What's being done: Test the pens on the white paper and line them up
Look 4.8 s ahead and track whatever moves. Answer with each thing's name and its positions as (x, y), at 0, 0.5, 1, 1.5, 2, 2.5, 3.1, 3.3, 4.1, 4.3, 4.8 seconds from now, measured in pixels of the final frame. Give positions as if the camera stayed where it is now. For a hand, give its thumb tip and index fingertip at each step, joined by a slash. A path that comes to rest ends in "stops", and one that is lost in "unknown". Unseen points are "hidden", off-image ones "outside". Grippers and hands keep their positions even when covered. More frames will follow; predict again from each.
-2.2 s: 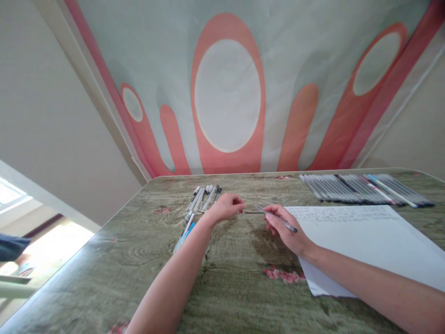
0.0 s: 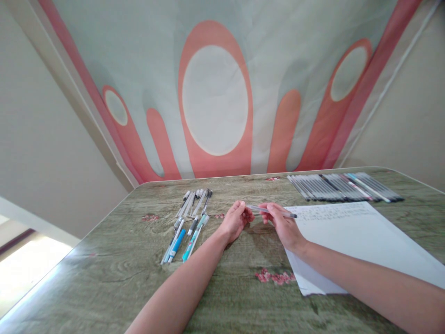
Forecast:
gray pen with black end: (271, 211) (273, 214) (271, 217) (269, 215) (270, 215) (270, 216) (270, 216) (267, 215) (258, 215) (254, 213) (255, 216)
left hand: (246, 202)/(246, 209) (246, 202)/(245, 209) (239, 202)/(238, 205) (208, 220)/(211, 216) (206, 221)/(207, 215) (205, 219)/(206, 214) (248, 208)/(247, 210) (239, 200)/(238, 201) (242, 200)/(241, 200) (245, 202)/(239, 196) (250, 207)/(242, 196)
right hand: (270, 207)/(261, 206) (268, 210)/(259, 207) (265, 212)/(257, 208) (264, 212)/(257, 210) (265, 212)/(256, 209) (265, 213)/(256, 211) (264, 215)/(258, 210) (263, 217)/(256, 212) (260, 221)/(249, 209) (259, 221)/(249, 210) (257, 227)/(247, 225)

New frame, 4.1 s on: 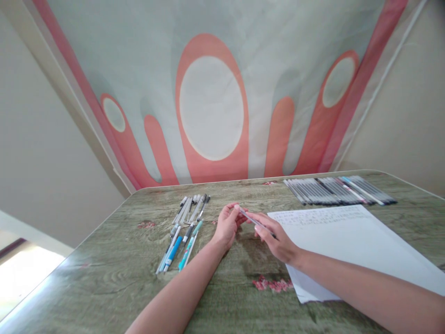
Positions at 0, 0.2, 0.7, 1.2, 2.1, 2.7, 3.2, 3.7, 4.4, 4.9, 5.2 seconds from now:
gray pen with black end: (254, 221) (251, 219) (251, 222) (252, 221) (263, 194) (291, 188) (288, 190) stops
turquoise click pen: (188, 250) (188, 250) (188, 250) (188, 250) (188, 250) (188, 250) (188, 250) (188, 250) (188, 250) (181, 261) (184, 253)
white pen refill with turquoise grip: (195, 234) (195, 234) (195, 234) (195, 234) (195, 234) (195, 234) (195, 234) (195, 234) (195, 234) (210, 228) (217, 226)
left hand: (239, 206)/(238, 205) (242, 208)/(237, 202) (246, 213)/(239, 202) (243, 210)/(235, 201) (241, 208)/(231, 199) (250, 218)/(248, 210) (212, 232)/(214, 230) (199, 232)/(199, 229) (198, 241)/(200, 234) (209, 230)/(205, 227) (211, 238)/(215, 234)
right hand: (257, 227)/(246, 215) (255, 227)/(246, 216) (253, 234)/(244, 231) (250, 237)/(243, 227) (272, 207)/(274, 210) (297, 196)/(299, 197) (291, 197)/(295, 197) (280, 201)/(282, 201) (279, 203)/(281, 204) stops

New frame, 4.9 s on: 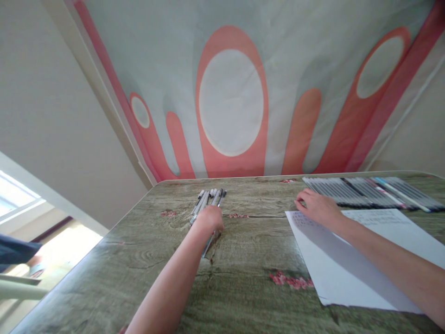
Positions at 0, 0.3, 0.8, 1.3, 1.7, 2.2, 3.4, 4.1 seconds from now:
turquoise click pen: (209, 243) (212, 236) (217, 225) (225, 231) (231, 227) (256, 213) (266, 209) (263, 202)
white pen refill with turquoise grip: (228, 221) (234, 219) (243, 215) (234, 225) (239, 225) (262, 202) (276, 202) (275, 201)
left hand: (226, 221)/(223, 218) (228, 229)/(232, 226) (237, 225)/(238, 222) (220, 235)/(224, 225) (225, 235)/(229, 229) (258, 214)/(258, 214) (272, 209)/(274, 212) (270, 204)/(267, 208)
right hand: (298, 201)/(300, 203) (297, 202)/(299, 204) (296, 204)/(298, 206) (256, 223)/(247, 218) (246, 222)/(243, 223) (274, 205)/(270, 200) (291, 189)/(289, 193) (278, 205)/(274, 203)

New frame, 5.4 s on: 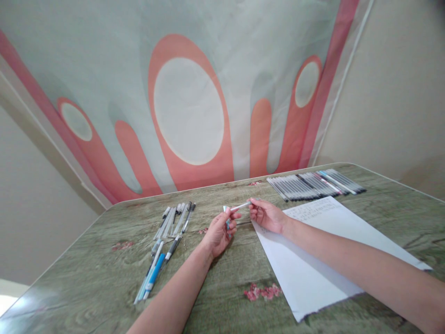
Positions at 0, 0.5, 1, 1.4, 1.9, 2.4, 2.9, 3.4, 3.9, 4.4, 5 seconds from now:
turquoise click pen: (227, 218) (232, 215) (232, 216) (236, 218) (238, 218) (234, 214) (237, 215) (236, 215) (234, 214) (232, 215) (228, 208)
white pen refill with turquoise grip: (241, 206) (245, 202) (246, 204) (251, 205) (252, 207) hidden hidden hidden hidden hidden hidden
left hand: (229, 210)/(238, 209) (235, 214)/(241, 210) (236, 216)/(236, 209) (238, 219)/(239, 215) (240, 222)/(240, 217) (234, 218)/(234, 213) (236, 220)/(236, 215) (233, 219)/(234, 215) (229, 218)/(231, 214) (227, 219)/(229, 214) (228, 211)/(222, 204)
right hand: (251, 201)/(249, 201) (254, 197)/(253, 198) (254, 197)/(254, 199) (249, 206)/(247, 207) (247, 208)/(252, 216) (246, 210)/(242, 211) (246, 212)/(242, 205) (244, 216)/(241, 205) (244, 214)/(243, 207) (243, 216)/(242, 213) (246, 208)/(247, 213)

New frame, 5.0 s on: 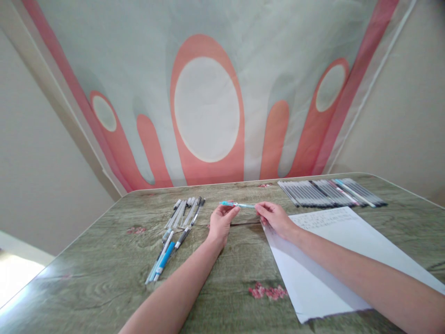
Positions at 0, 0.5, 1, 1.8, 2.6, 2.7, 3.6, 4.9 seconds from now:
turquoise click pen: (238, 205) (236, 207) (235, 208) (236, 207) (239, 208) (241, 207) (299, 209) (304, 217)
left hand: (238, 208)/(232, 201) (238, 209)/(235, 203) (236, 207)/(231, 201) (236, 208)/(230, 197) (239, 209)/(226, 196) (243, 211)/(229, 193) (281, 257)/(287, 252) unknown
right hand: (256, 207)/(256, 212) (255, 209)/(253, 216) (252, 214)/(253, 221) (251, 217)/(254, 222) (249, 223)/(254, 227) (249, 223)/(253, 226) (277, 214)/(278, 215) (287, 223)/(290, 226)

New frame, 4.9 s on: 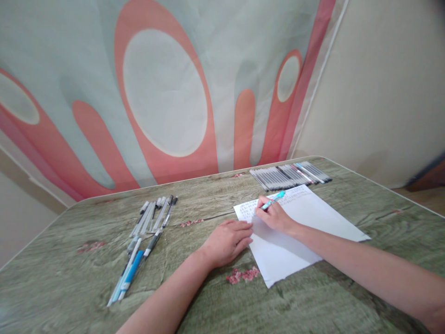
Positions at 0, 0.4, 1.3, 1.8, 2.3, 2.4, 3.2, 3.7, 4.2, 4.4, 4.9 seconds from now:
turquoise click pen: (271, 202) (272, 201) (273, 199) (244, 218) (244, 216) (239, 212) (251, 176) (251, 174) (254, 175) (255, 175) (257, 175)
right hand: (257, 210)/(260, 212) (258, 209)/(260, 211) (256, 204)/(257, 207) (234, 209)/(233, 207) (238, 207)/(231, 197) (241, 200)/(236, 193) (252, 179)/(255, 177) (249, 176)/(250, 169) unknown

